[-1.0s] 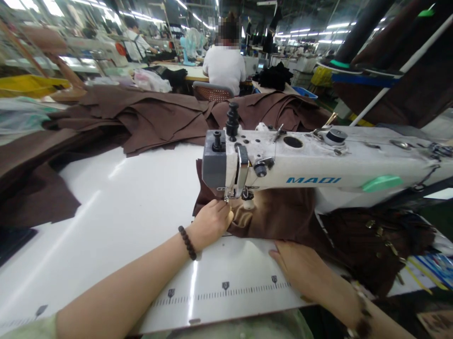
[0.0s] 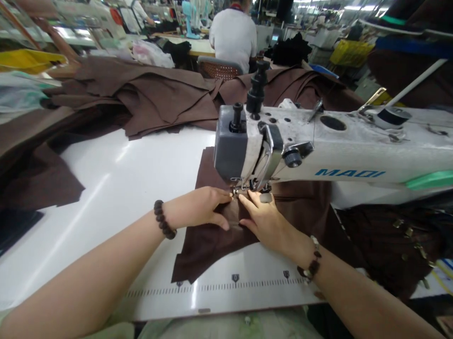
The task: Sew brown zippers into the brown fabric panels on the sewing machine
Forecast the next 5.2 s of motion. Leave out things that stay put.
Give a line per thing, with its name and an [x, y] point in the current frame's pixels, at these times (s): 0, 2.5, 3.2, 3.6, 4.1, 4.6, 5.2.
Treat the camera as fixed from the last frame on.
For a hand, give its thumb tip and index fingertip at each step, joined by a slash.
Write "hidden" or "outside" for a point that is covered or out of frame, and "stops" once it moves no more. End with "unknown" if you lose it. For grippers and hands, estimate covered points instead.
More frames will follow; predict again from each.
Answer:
left hand: [229, 229]/[232, 209] [240, 222]/[237, 198] [238, 221]/[236, 196] [239, 221]/[237, 198] [241, 223]/[237, 202] [241, 222]/[239, 199] [242, 220]/[241, 199]
right hand: [242, 218]/[237, 196] [362, 60]/[332, 76] [380, 1]/[416, 36] unknown

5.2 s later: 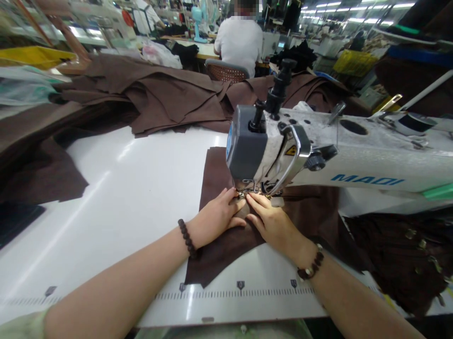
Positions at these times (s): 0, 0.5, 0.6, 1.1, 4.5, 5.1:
brown fabric panel with zipper: [260, 211] [261, 207] [261, 207] [287, 255] [286, 307] [293, 295]
left hand: [249, 224]/[248, 202] [246, 218]/[245, 200] [246, 217]/[246, 200] [233, 208]/[235, 207] [220, 327]/[256, 314] outside/[281, 332]
right hand: [251, 213]/[244, 196] [251, 209]/[245, 195] [250, 209]/[245, 195] [270, 239]/[263, 234] [283, 273]/[267, 245] outside/[275, 321]

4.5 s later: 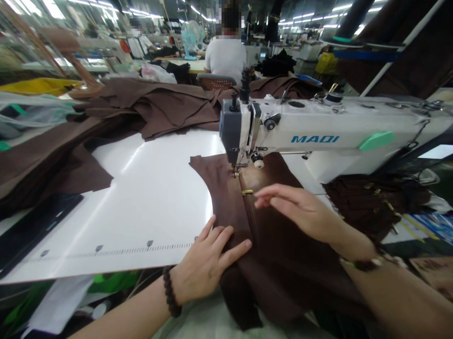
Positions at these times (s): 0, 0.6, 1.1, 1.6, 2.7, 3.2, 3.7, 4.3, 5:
brown fabric panel with zipper: [273, 235] [268, 209] [268, 215] [251, 225] [254, 223] [249, 225] [244, 218] [248, 215] [247, 204]
left hand: [227, 256]/[251, 241] [256, 219]/[261, 227] [246, 249]/[248, 248] unknown
right hand: [265, 204]/[254, 194] [279, 304]/[262, 238] [284, 255]/[274, 237] [271, 283]/[247, 262] [252, 209]/[244, 194] [249, 198]/[242, 186] [244, 182]/[240, 173] [252, 206]/[244, 190] [250, 195]/[243, 182]

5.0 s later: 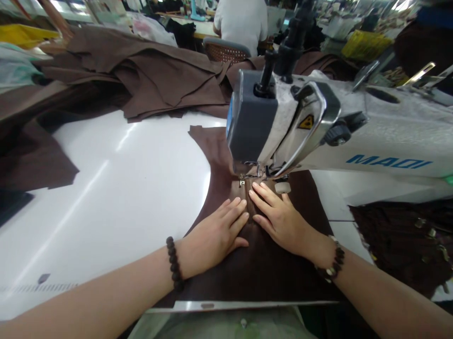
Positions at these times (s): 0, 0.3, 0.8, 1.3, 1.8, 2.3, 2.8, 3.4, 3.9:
brown fabric panel with zipper: [251, 226] [251, 211] [251, 202] [247, 192] [245, 191] [259, 217] [262, 227] stops
left hand: [247, 244]/[249, 215] [246, 226]/[249, 201] [244, 224]/[248, 203] [242, 205]/[245, 193] [241, 201]/[243, 192] [234, 193]/[241, 187] [248, 214]/[240, 190] [248, 215]/[243, 187] [246, 212]/[243, 188]
right hand: [256, 214]/[249, 193] [254, 201]/[248, 184] [252, 195]/[246, 185] [254, 183]/[246, 189] [255, 184]/[248, 192] [262, 195]/[265, 190] [253, 199]/[247, 183] stops

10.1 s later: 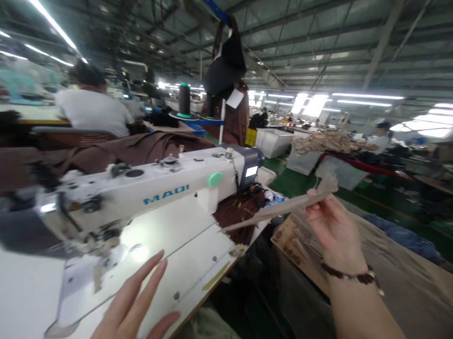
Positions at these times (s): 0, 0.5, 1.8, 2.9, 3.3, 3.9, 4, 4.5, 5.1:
beige pocket lining piece: [290, 204] [189, 300] [152, 292] [156, 285] [158, 292] [147, 296] [145, 295] [131, 306] [145, 292]
left hand: [175, 305]/[173, 265] outside outside/[135, 317] outside outside/[97, 306] [91, 290]/[103, 274] [88, 293]/[102, 277] outside outside
right hand: [324, 196]/[322, 198] [214, 222]/[210, 239] [155, 291]/[157, 274] [169, 295]/[179, 298] [137, 317]/[112, 325] [114, 306]/[104, 289] [114, 303]/[103, 287] [111, 305]/[90, 296] outside

